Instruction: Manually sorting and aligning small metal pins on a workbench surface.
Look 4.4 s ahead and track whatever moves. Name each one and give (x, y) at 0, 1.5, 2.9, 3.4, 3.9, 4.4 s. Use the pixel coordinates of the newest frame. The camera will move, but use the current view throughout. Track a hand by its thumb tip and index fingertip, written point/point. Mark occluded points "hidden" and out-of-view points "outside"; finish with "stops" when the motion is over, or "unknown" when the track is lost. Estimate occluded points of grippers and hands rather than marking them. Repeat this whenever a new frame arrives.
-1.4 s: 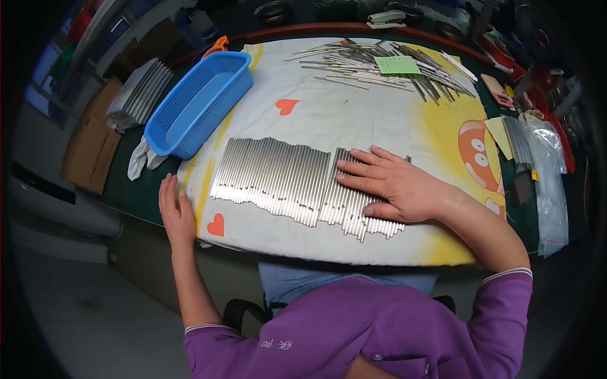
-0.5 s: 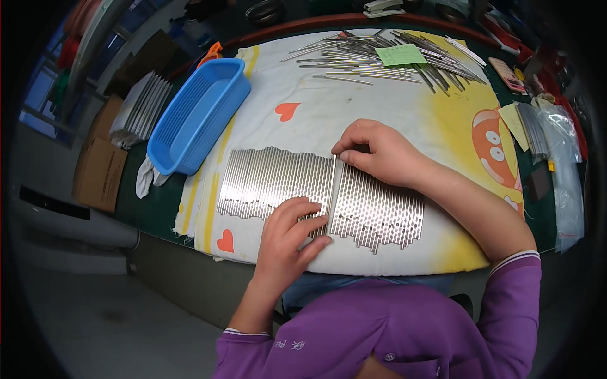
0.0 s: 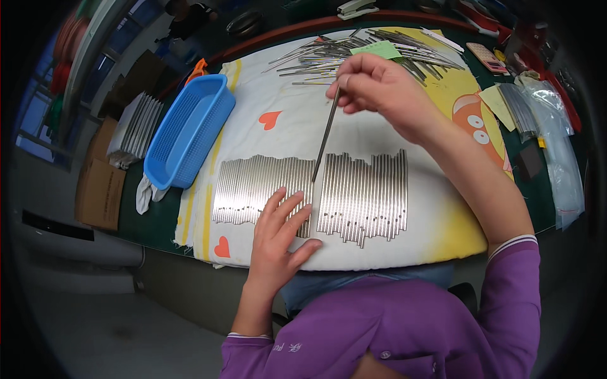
thin silver metal pin: (326, 133) (390, 78) (425, 178) (424, 177) (428, 182) (431, 182)
left hand: (316, 242)/(309, 211) (388, 240)/(397, 211) (410, 240)/(424, 212) (412, 238)/(428, 220) (412, 246)/(435, 225) (413, 244)/(435, 226)
right hand: (342, 78)/(337, 81) (400, 45)/(397, 51) (424, 149)/(423, 149) (430, 153)/(425, 147) (432, 156)/(428, 151) (441, 143)/(440, 135)

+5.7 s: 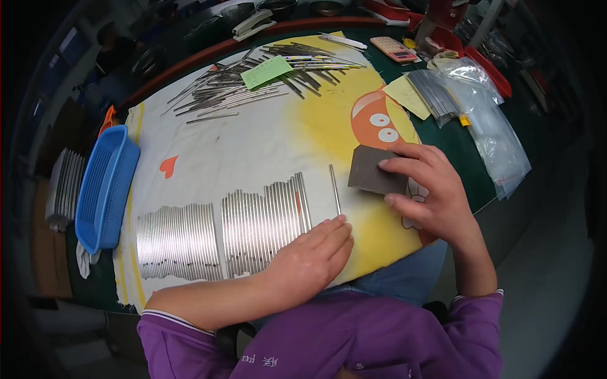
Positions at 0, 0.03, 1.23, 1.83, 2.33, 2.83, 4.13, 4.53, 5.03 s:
thin silver metal pin: (336, 195) (338, 196) (338, 199) (341, 200) (342, 203) (344, 204) (356, 209) stops
thin silver metal pin: (307, 207) (307, 207) (307, 207) (307, 207) (307, 207) (307, 207) (314, 213) (325, 214) (340, 213)
dark gray square block: (377, 171) (375, 172) (360, 172) (349, 173) (344, 176) (345, 179) (423, 157) stops
left hand: (334, 260)/(349, 237) (335, 260)/(350, 237) (336, 259)/(351, 239) (337, 259)/(351, 237) (336, 258)/(353, 237) (336, 259)/(353, 236) (311, 272)/(314, 248) (325, 271)/(333, 243) (310, 269)/(312, 241)
right hand: (404, 192)/(400, 159) (397, 196)/(390, 164) (382, 192)/(368, 170) (371, 190)/(357, 170) (369, 194)/(352, 173) (369, 195)/(353, 174) (434, 182)/(434, 153) (433, 182)/(433, 153) unknown

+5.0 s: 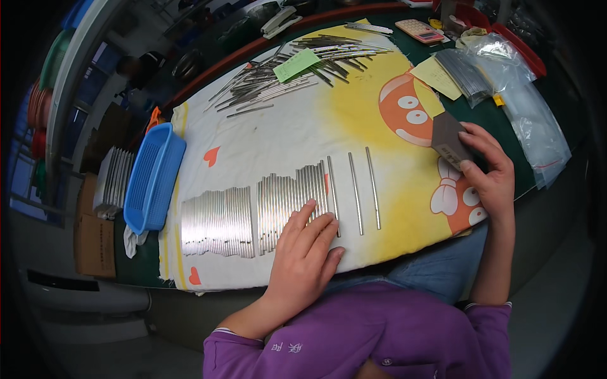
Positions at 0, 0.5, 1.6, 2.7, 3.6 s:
thin silver metal pin: (335, 196) (342, 194) (345, 199) stops
dark gray square block: (452, 140) (452, 140) (358, 161) stops
left hand: (338, 252)/(339, 223) (342, 247)/(349, 224) (343, 244)/(351, 227) (344, 244)/(350, 232) (344, 243)/(347, 230)

